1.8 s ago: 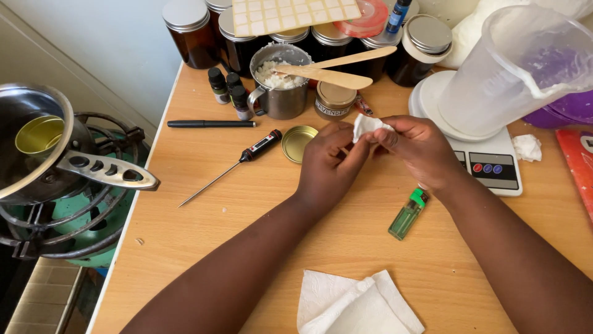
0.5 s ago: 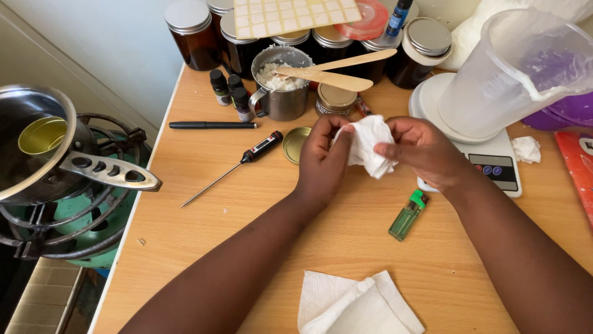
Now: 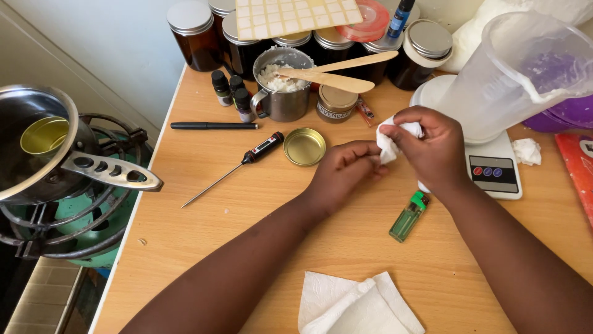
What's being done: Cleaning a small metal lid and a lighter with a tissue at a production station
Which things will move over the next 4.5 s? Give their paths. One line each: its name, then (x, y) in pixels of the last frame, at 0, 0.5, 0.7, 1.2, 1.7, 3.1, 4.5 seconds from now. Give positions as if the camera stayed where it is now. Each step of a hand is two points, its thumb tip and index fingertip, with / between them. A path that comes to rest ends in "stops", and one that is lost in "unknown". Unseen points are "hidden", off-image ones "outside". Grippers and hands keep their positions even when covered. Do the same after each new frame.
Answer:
crumpled white tissue: (393, 138) (360, 127) (372, 103) (355, 132) (380, 103) (383, 152) (254, 253)
folded white paper napkins: (357, 306) (357, 306) (357, 306) (357, 306) (357, 306) (357, 306) (212, 169)
left hand: (379, 158)/(390, 155) (351, 138)/(366, 139) (344, 146)/(340, 120) (344, 156)/(337, 117) (339, 157)/(334, 110) (387, 168)/(369, 155) (206, 164)/(201, 153)
right hand: (384, 131)/(394, 122) (376, 133)/(361, 130) (375, 107)/(378, 74) (370, 120)/(349, 124) (393, 102)/(378, 102) (390, 150)/(376, 152) (262, 238)/(250, 259)

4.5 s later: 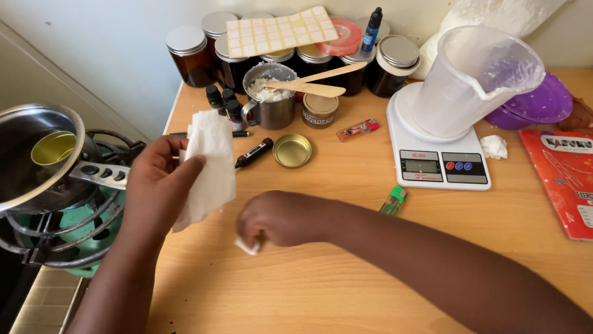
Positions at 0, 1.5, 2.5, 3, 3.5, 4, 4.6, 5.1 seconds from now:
crumpled white tissue: (247, 246) (337, 225) (436, 241) (501, 265) (506, 215) (488, 194) (486, 181) (546, 146)
folded white paper napkins: (208, 169) (277, 211) stops
green lighter: (392, 202) (277, 204) stops
left hand: (202, 165)/(198, 155) (276, 220)/(264, 204) (274, 222)/(267, 210) (273, 223)/(266, 211) (274, 224)/(267, 213) (273, 225)/(266, 213) (272, 225)/(266, 213) (274, 224)/(265, 207)
right hand: (255, 232)/(244, 252) (353, 225)/(331, 230) (454, 252)/(429, 238) (525, 257)/(506, 276) (512, 221)/(502, 208) (499, 196)/(482, 184) (507, 184)/(481, 184) (532, 159)/(529, 151)

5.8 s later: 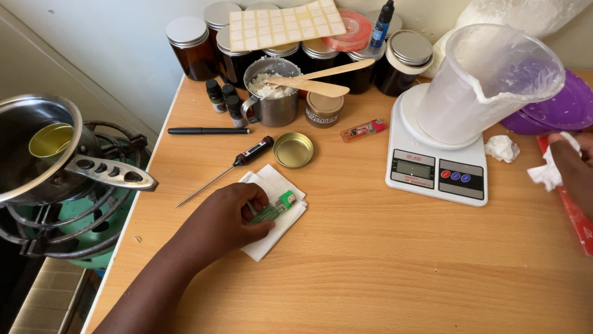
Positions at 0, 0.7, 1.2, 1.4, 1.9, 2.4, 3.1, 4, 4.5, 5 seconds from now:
crumpled white tissue: (551, 169) (583, 147) (544, 159) (542, 167) (539, 148) (546, 158) (546, 160) (509, 188) (482, 194) (503, 169)
white digital kitchen scale: (437, 148) (437, 148) (437, 148) (437, 148) (437, 148) (437, 148) (437, 148) (437, 148) (453, 143) (458, 140)
clear plastic measuring jug: (484, 85) (484, 85) (484, 85) (484, 85) (484, 85) (484, 85) (484, 85) (484, 85) (494, 80) (500, 77)
right hand: (550, 138)/(545, 160) (581, 163)/(581, 125) (562, 149)/(549, 134) (547, 146)/(555, 148) (548, 152)/(572, 131) (561, 150)/(563, 148) (560, 142)/(564, 139) (512, 188)/(491, 176) (499, 193)/(464, 170) (490, 174)/(478, 160)

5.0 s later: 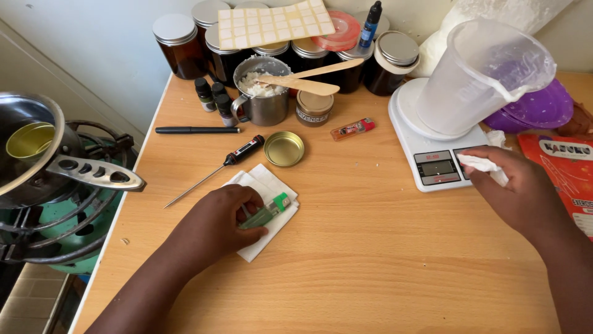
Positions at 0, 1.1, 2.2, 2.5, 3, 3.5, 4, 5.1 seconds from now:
crumpled white tissue: (485, 167) (355, 163) (332, 170) (368, 152) (362, 151) (346, 150) (354, 138) (355, 149)
small gold metal lid: (284, 148) (287, 142) (326, 144) (333, 148) (333, 149) (335, 159) (340, 150) (327, 151)
left hand: (262, 234)/(261, 214) (290, 161)/(283, 161) (307, 147)/(315, 145) (311, 151)/(318, 151) (320, 154)/(318, 161) (327, 158)/(324, 167) (327, 155)/(324, 164) (306, 142)/(312, 147)
right hand: (474, 171)/(462, 159) (360, 153)/(357, 142) (344, 175)/(327, 170) (373, 154)/(368, 141) (365, 161)/(350, 151) (356, 159)/(340, 142) (358, 155)/(347, 127) (340, 164)/(342, 132)

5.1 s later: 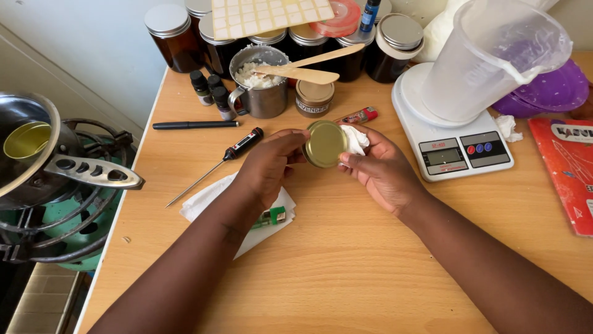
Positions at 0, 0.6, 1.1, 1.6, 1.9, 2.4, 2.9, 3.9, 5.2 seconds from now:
crumpled white tissue: (355, 140) (330, 149) (328, 138) (338, 146) (345, 131) (363, 136) (346, 124) (345, 145) (328, 185)
small gold metal lid: (325, 144) hidden hidden hidden (333, 144) (311, 150) (304, 148) stops
left hand: (304, 135)/(311, 140) (330, 157)/(331, 154) (329, 151)/(327, 152) (331, 155)/(329, 159) (336, 159)/(332, 160) (318, 171)/(315, 147) (338, 198)/(351, 143) (349, 189)/(351, 142) (330, 161)/(329, 158)
right hand: (339, 156)/(341, 123) (345, 159)/(323, 134) (343, 167)/(326, 129) (333, 163)/(324, 145) (350, 148)/(342, 130) (376, 129)/(368, 117) (374, 128)/(359, 111) (363, 133)/(350, 134) (328, 170)/(323, 175)

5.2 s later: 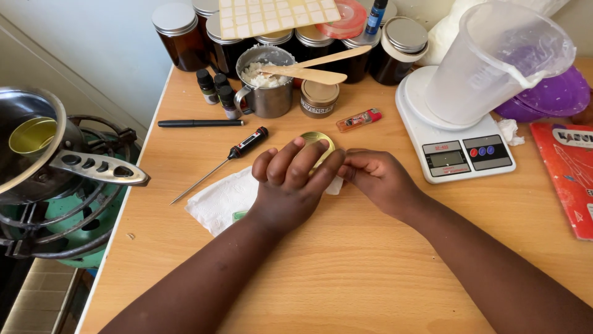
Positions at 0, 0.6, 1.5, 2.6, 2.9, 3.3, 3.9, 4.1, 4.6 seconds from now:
crumpled white tissue: (335, 185) (350, 180) (350, 162) (324, 149) (331, 171) (345, 167) (340, 160) (341, 161) (334, 165)
left hand: (338, 161)/(337, 158) (346, 169)/(347, 170) (335, 160)/(328, 156) (296, 134)/(297, 132) (318, 145)/(319, 143) (330, 152)/(323, 132) (315, 150)/(324, 153) (329, 161)/(324, 117) (322, 158)/(334, 141)
right hand: (335, 170)/(329, 175) (352, 173)/(343, 168) (365, 137)/(352, 143) (353, 172)/(346, 141) (346, 162)/(341, 157) (361, 149)/(361, 134) (362, 152)/(361, 144) (363, 152)/(365, 151) (360, 166)/(366, 170)

